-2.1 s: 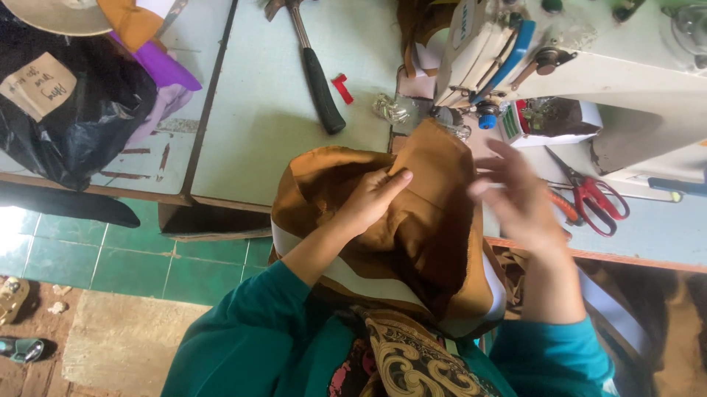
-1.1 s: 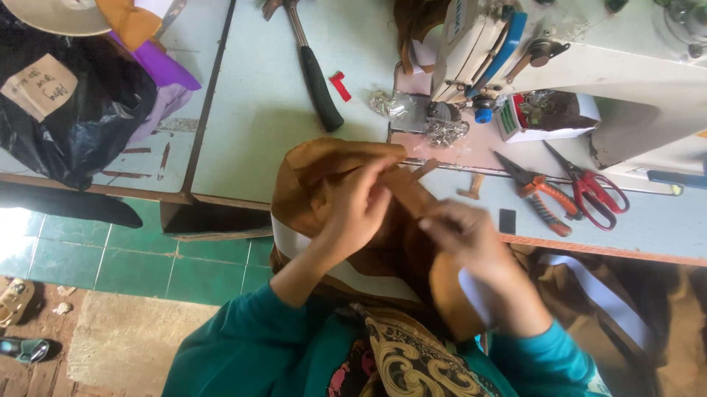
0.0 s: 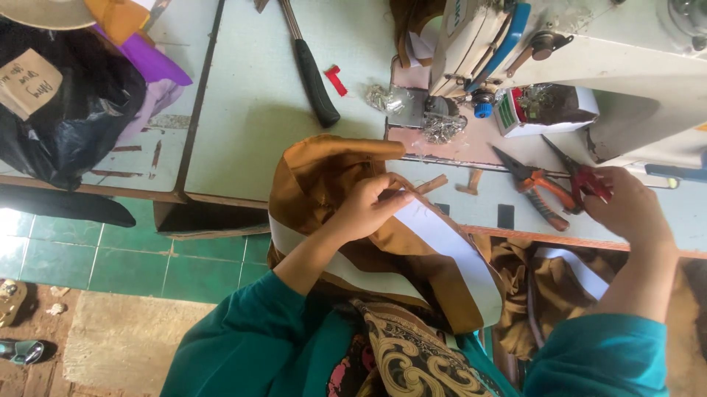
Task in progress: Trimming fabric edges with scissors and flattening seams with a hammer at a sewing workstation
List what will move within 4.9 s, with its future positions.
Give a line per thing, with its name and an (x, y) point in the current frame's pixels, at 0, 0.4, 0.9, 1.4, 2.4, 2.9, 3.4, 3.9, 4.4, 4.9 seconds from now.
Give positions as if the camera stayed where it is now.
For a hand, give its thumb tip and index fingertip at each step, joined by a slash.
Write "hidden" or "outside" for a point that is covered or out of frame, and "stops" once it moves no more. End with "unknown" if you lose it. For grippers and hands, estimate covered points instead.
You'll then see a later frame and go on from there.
red-handled scissors: (582, 176) (603, 215) (461, 235) (465, 234) (583, 197) (602, 185) stops
left hand: (410, 194)/(413, 196) (410, 191)/(412, 194) (426, 196)/(419, 205) (430, 196)/(425, 206) (407, 179)/(392, 191) (406, 190)/(408, 182) (415, 209)/(410, 189) (410, 214)/(406, 205) (380, 193)/(386, 171) (374, 193)/(381, 194)
right hand: (590, 199)/(597, 174) (601, 241)/(603, 212) (444, 249)/(465, 211) (451, 244)/(474, 225) (582, 212)/(593, 194) (411, 244)/(420, 215) (459, 180)/(458, 178) (410, 231)/(413, 225) (385, 215)/(395, 213) (380, 210)/(385, 207)

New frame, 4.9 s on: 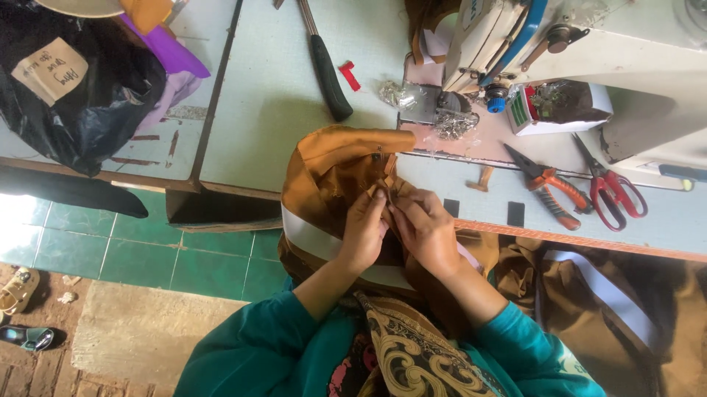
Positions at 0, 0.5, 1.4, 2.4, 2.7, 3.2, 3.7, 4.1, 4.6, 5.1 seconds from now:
brown garment with white waistband lining: (384, 234) (386, 232) (394, 223) (389, 223) stops
left hand: (385, 187)/(392, 189) (399, 191)/(397, 189) (408, 175)/(408, 169) (410, 174)/(409, 169) (407, 175)/(407, 165) (407, 175)/(408, 165) (409, 174)/(400, 151) (406, 175)/(401, 159) (408, 172)/(409, 165) (413, 173)/(416, 163)
right hand: (391, 203)/(396, 202) (399, 190)/(402, 188) (572, 108)/(564, 102) (532, 90)/(525, 80) (512, 92)/(522, 104) (510, 98)/(530, 118) (506, 108)/(510, 122) (507, 112)/(512, 117) (519, 94)/(521, 87) (445, 178)/(445, 182)

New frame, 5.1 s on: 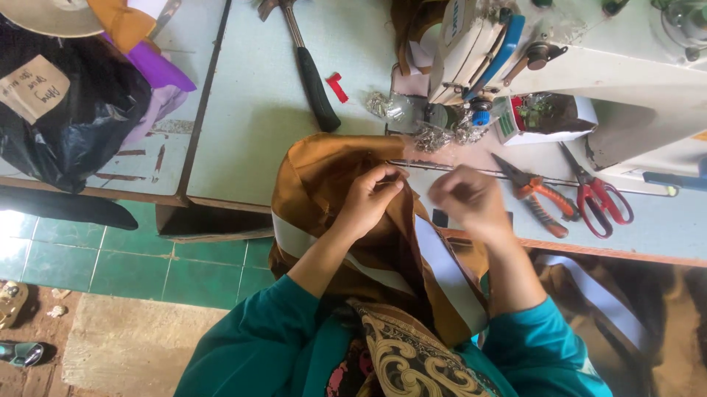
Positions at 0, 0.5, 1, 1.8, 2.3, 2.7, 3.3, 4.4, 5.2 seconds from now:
small metal hook fastener: hidden (416, 180) (401, 209) (397, 211) (399, 204) (401, 197) (395, 196) (404, 197) hidden
left hand: (403, 183)/(406, 174) (404, 186)/(402, 176) (402, 197)/(402, 171) (397, 199)/(403, 187) (394, 205)/(405, 181) (398, 202)/(402, 182) (400, 193)/(400, 180) (402, 199)/(402, 179) (406, 199)/(407, 182)
right hand: (434, 190)/(434, 193) (421, 186)/(416, 175) (402, 213)/(402, 205) (408, 212)/(409, 211) (401, 215)/(401, 214) (405, 195)/(408, 192) (402, 198)/(404, 192) (407, 198)/(410, 195) (411, 201)/(420, 195)

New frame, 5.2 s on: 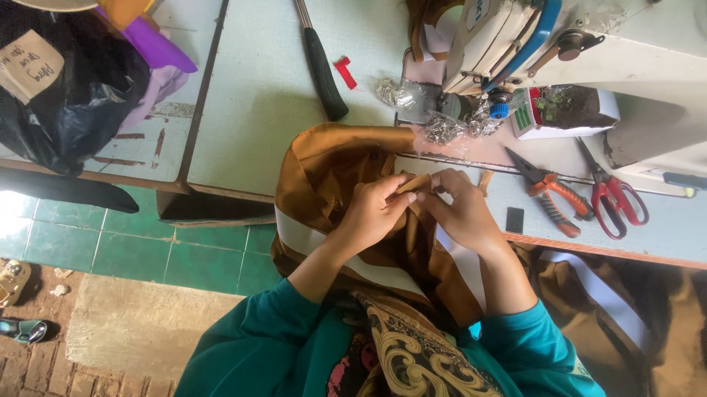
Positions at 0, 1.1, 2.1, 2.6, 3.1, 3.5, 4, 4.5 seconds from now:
left hand: (415, 194)/(416, 176) (435, 188)/(433, 190) (442, 200)/(447, 188) (434, 195)/(438, 200) (415, 187)/(423, 178) (405, 185)/(397, 155) (403, 185)/(393, 150) (404, 184)/(401, 181)
right hand: (419, 195)/(429, 189) (460, 200)/(464, 202) (453, 202)/(457, 206) (451, 206)/(449, 211) (430, 200)/(426, 199) (423, 208)/(425, 195) (416, 190)/(417, 188) (418, 188)/(417, 187)

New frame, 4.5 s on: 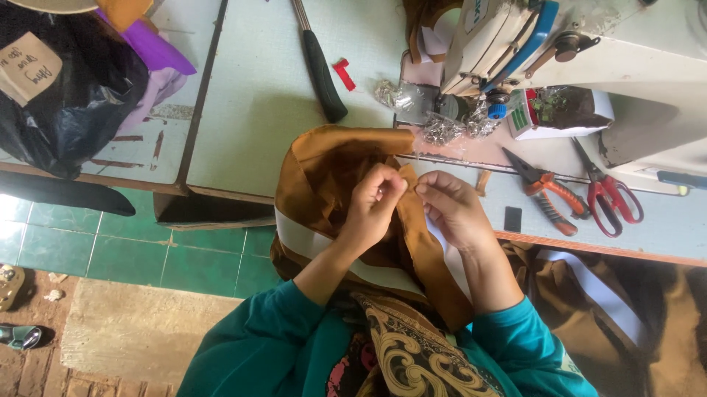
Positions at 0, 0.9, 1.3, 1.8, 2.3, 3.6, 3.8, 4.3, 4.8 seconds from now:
left hand: (402, 183)/(399, 180) (410, 185)/(409, 177) (414, 179)/(410, 176) (414, 179)/(411, 173) (412, 179)/(410, 173) (412, 181)/(411, 174) (412, 180)/(411, 173) (412, 187)/(412, 171) (413, 194)/(412, 179)
right hand: (416, 187)/(415, 186) (488, 158)/(480, 150) (549, 98)/(548, 75) (540, 97)/(547, 109) (573, 102)/(588, 76) (557, 104)/(556, 98) (565, 94)/(555, 71) (433, 191)/(435, 180) (419, 192)/(422, 189)

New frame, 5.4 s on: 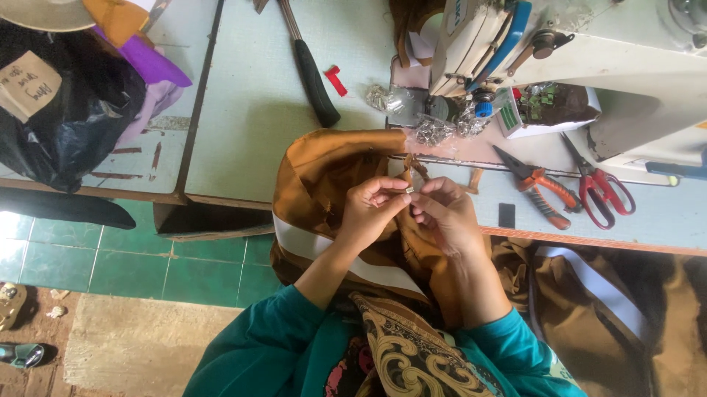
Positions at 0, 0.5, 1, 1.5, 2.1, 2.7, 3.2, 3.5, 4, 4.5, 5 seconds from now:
orange-handled long-nose pliers: (537, 182) (535, 181) (532, 192) (434, 240) (428, 237) (430, 231) (430, 234) (440, 229) (442, 225) (434, 232) (437, 239)
right hand: (411, 197)/(421, 191) (522, 208)/(540, 190) (522, 212)/(516, 208) (444, 264)/(432, 267) (439, 248)/(423, 262) (422, 241)/(423, 254) (432, 257)/(420, 257) (439, 259)/(450, 249) (439, 251)/(454, 245) (428, 254)/(441, 249) (436, 255)/(430, 261)

